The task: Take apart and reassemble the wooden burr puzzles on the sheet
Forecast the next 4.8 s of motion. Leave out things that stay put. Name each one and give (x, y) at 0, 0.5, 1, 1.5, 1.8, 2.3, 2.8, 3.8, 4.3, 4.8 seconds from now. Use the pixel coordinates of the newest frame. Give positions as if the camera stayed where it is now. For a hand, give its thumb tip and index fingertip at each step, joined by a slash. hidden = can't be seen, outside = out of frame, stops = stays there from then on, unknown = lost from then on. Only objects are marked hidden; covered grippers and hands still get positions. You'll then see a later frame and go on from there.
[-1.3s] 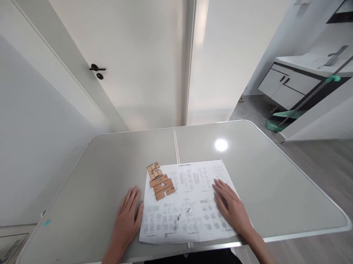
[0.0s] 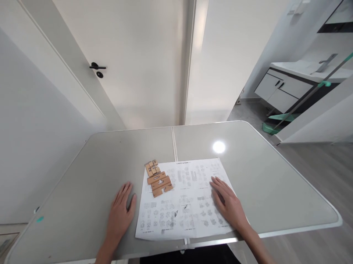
pale notched wooden burr stick: (148, 169) (148, 169) (148, 169) (148, 169) (148, 169) (148, 169) (148, 170) (180, 166) (173, 162) (185, 180)
pale notched wooden burr stick: (153, 168) (153, 168) (153, 168) (153, 168) (153, 168) (153, 168) (152, 169) (184, 165) (184, 164) (188, 160)
pale notched wooden burr stick: (157, 166) (157, 166) (157, 166) (157, 166) (157, 166) (157, 166) (156, 167) (188, 165) (188, 163) (190, 160)
left hand: (135, 197)/(133, 184) (135, 199)/(134, 187) (136, 200)/(135, 189) (136, 200)/(135, 188) (136, 201)/(135, 188) (136, 198)/(135, 186) (158, 170)/(152, 159) (190, 171)/(188, 153) (176, 163)/(174, 154) (184, 178)/(192, 180)
right hand: (215, 193)/(210, 182) (215, 195)/(210, 184) (215, 194)/(209, 184) (215, 194)/(209, 184) (214, 194)/(209, 184) (212, 191)/(208, 183) (179, 168)/(174, 169) (185, 157)/(178, 161) (184, 160)/(179, 163) (187, 154)/(183, 158)

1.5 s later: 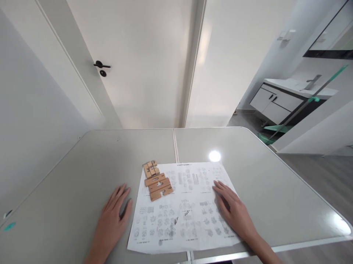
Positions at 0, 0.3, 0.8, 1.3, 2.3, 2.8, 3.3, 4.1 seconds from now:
pale notched wooden burr stick: (147, 170) (147, 170) (147, 170) (146, 171) (182, 166) (174, 161) (188, 181) (170, 170)
pale notched wooden burr stick: (151, 169) (151, 169) (151, 169) (150, 169) (186, 165) (186, 164) (190, 161) (188, 171)
pale notched wooden burr stick: (156, 167) (156, 167) (156, 167) (155, 167) (190, 165) (191, 163) (193, 160) (184, 170)
left hand: (130, 203)/(130, 189) (130, 204)/(131, 189) (131, 200)/(131, 187) (157, 170)/(151, 159) (193, 172)/(191, 152) (178, 162)/(175, 152) (187, 177)/(195, 181) (167, 160)/(174, 175)
right hand: (219, 198)/(212, 187) (218, 198)/(212, 187) (216, 195)/(211, 186) (181, 168)/(175, 169) (188, 157)/(180, 160) (187, 159)/(181, 162) (190, 153)/(185, 158) (182, 172)/(183, 172)

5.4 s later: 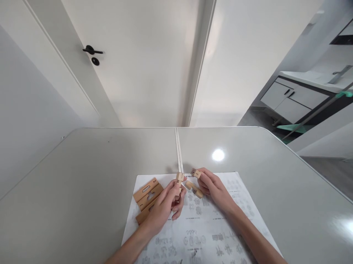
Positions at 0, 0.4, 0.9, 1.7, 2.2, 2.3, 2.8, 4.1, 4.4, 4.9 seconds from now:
pale notched wooden burr stick: (179, 183) (180, 181) (181, 179) (180, 179) (184, 177) (186, 178) (185, 180) (178, 184) (173, 182) (178, 183)
pale notched wooden burr stick: (198, 175) (192, 172) (185, 183) (181, 185) (181, 184) (181, 183) (179, 184) (173, 185) (177, 186) (185, 192)
left hand: (181, 184)/(189, 184) (182, 185)/(189, 192) (184, 187)/(188, 191) (186, 189)/(186, 198) (184, 186)/(182, 196) (183, 186)/(181, 195) (181, 186)/(180, 196) (179, 184)/(181, 194) (175, 181)/(176, 194) (175, 181)/(176, 196)
right hand: (200, 172)/(194, 179) (201, 174)/(190, 169) (190, 185)/(190, 184) (192, 186)/(187, 187) (189, 187)/(190, 189) (188, 188)/(192, 190) (186, 191)/(192, 196) (198, 176)/(197, 186) (197, 174)/(198, 182) (189, 187)/(188, 187)

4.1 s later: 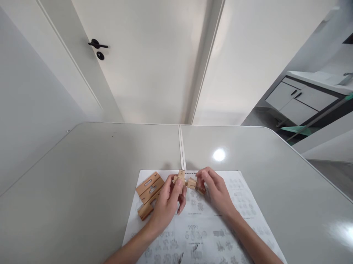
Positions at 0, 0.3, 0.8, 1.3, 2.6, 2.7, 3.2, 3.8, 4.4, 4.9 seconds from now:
pale notched wooden burr stick: (176, 180) (180, 180) (188, 186) stops
pale notched wooden burr stick: (195, 185) (195, 185) (194, 181) (198, 172) (202, 175) (202, 175) (200, 173) (199, 171) (199, 171) (200, 174)
right hand: (201, 172)/(199, 182) (199, 170)/(200, 178) (191, 183)/(190, 182) (197, 172)/(195, 173) (205, 165)/(192, 167) (204, 165)/(192, 167) (200, 169)/(192, 167) (202, 168)/(194, 174) (202, 167)/(192, 174) (202, 168)/(193, 169)

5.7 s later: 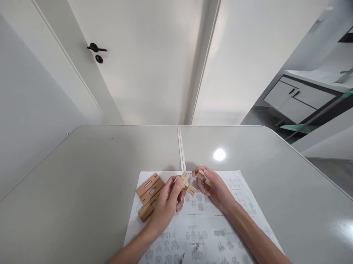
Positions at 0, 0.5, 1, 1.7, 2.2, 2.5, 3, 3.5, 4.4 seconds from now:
pale notched wooden burr stick: (183, 180) (185, 180) (185, 177) (180, 178) (180, 180) (182, 181) (182, 181) (181, 182) (186, 188)
pale notched wooden burr stick: (190, 189) (184, 192) (186, 187) (179, 187) (182, 190) (185, 191) (186, 190) (187, 191) (191, 195)
pale notched wooden burr stick: (203, 176) (201, 172) (204, 171) (203, 176) (198, 181) (203, 180) (202, 180) (196, 185) (195, 186)
left hand: (181, 180)/(183, 191) (180, 178)/(185, 176) (182, 180)/(185, 174) (176, 177)/(181, 175) (178, 183)/(178, 174) (181, 184)/(182, 174) (193, 196)/(182, 174) (194, 197)/(182, 174) (195, 200)/(191, 176)
right hand: (203, 169)/(197, 177) (201, 172)/(195, 170) (205, 175)/(199, 161) (211, 165)/(192, 176) (206, 170)/(187, 176) (211, 167)/(189, 175) (210, 168)/(189, 174) (198, 181)/(184, 176) (193, 188)/(182, 181)

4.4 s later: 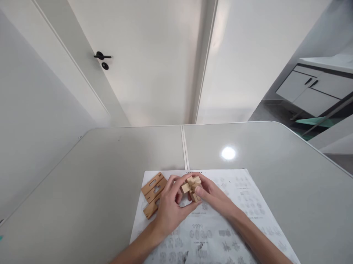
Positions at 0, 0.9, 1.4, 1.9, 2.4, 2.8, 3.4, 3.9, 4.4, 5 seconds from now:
pale notched wooden burr stick: (188, 186) (184, 186) (184, 186) (185, 188) (186, 191) (187, 193) (188, 194) (187, 192) (185, 190) (185, 190)
pale notched wooden burr stick: (196, 184) (193, 186) (193, 186) (194, 187) (196, 189) (197, 190) (198, 192) (197, 190) (195, 187) (195, 187)
right hand: (194, 187)/(184, 180) (195, 177)/(187, 177) (194, 178)/(192, 181) (195, 178)/(194, 185) (195, 178)/(198, 189) (194, 177)/(194, 188) (195, 178)/(196, 191) (195, 178)/(192, 189) stops

